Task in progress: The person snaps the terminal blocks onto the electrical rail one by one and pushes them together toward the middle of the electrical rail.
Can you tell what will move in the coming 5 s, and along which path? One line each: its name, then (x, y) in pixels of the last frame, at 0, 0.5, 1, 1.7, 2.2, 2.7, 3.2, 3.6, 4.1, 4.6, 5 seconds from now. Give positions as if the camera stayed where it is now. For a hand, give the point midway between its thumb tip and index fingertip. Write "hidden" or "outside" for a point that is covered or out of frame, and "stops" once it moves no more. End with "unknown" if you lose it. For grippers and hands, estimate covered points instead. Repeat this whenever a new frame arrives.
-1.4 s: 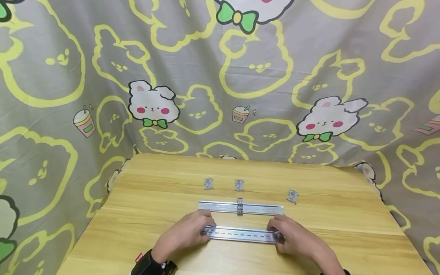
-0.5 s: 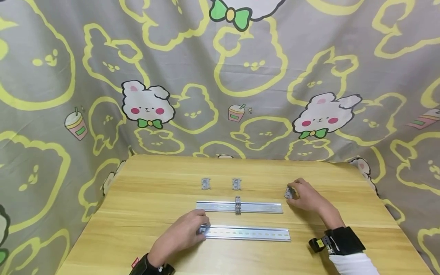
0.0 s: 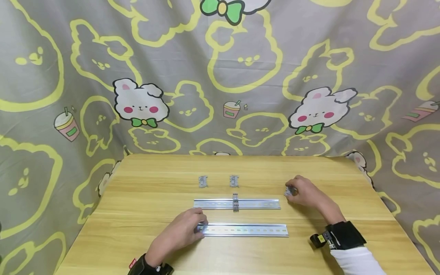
gray terminal block: (290, 191) (291, 211) (291, 226) (288, 227) (283, 228) (264, 228) (248, 228) (240, 228) (237, 228) stops
right hand: (288, 193) (292, 212) (293, 228) (290, 232) (284, 231) (265, 231) (248, 231) (240, 231) (236, 230) (235, 228) (238, 200)

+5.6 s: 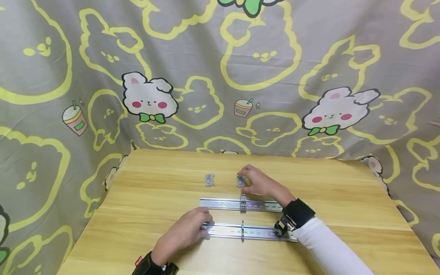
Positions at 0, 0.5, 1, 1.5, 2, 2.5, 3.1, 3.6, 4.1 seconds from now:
gray terminal block: (241, 181) (245, 180) (262, 181) (288, 205) (306, 226) (304, 234) (299, 233) (291, 233) (281, 233)
right hand: (239, 184) (242, 181) (262, 183) (289, 207) (308, 229) (303, 237) (300, 237) (292, 237) (281, 237)

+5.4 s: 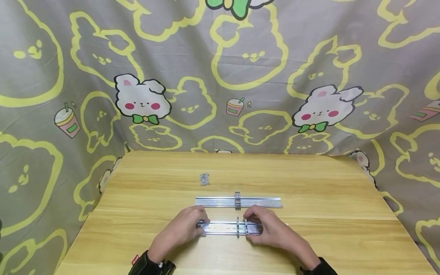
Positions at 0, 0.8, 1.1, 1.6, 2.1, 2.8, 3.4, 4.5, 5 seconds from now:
gray terminal block: (205, 179) (205, 179) (205, 179) (205, 179) (203, 179) (200, 181) (205, 186) (276, 234) (299, 231)
right hand: (246, 230) (242, 230) (244, 227) (229, 180) (203, 178) (202, 186) (204, 189) (276, 238) (301, 234)

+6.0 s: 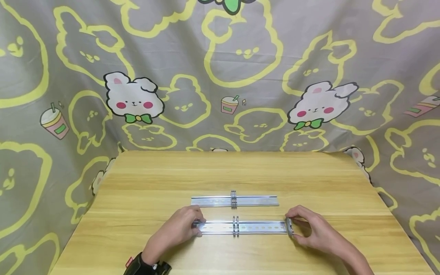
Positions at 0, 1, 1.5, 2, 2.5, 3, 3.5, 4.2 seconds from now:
gray terminal block: (289, 227) (277, 225) (264, 226) (252, 226) (242, 227) (239, 226) stops
right hand: (292, 230) (278, 228) (264, 228) (252, 229) (242, 229) (238, 227) stops

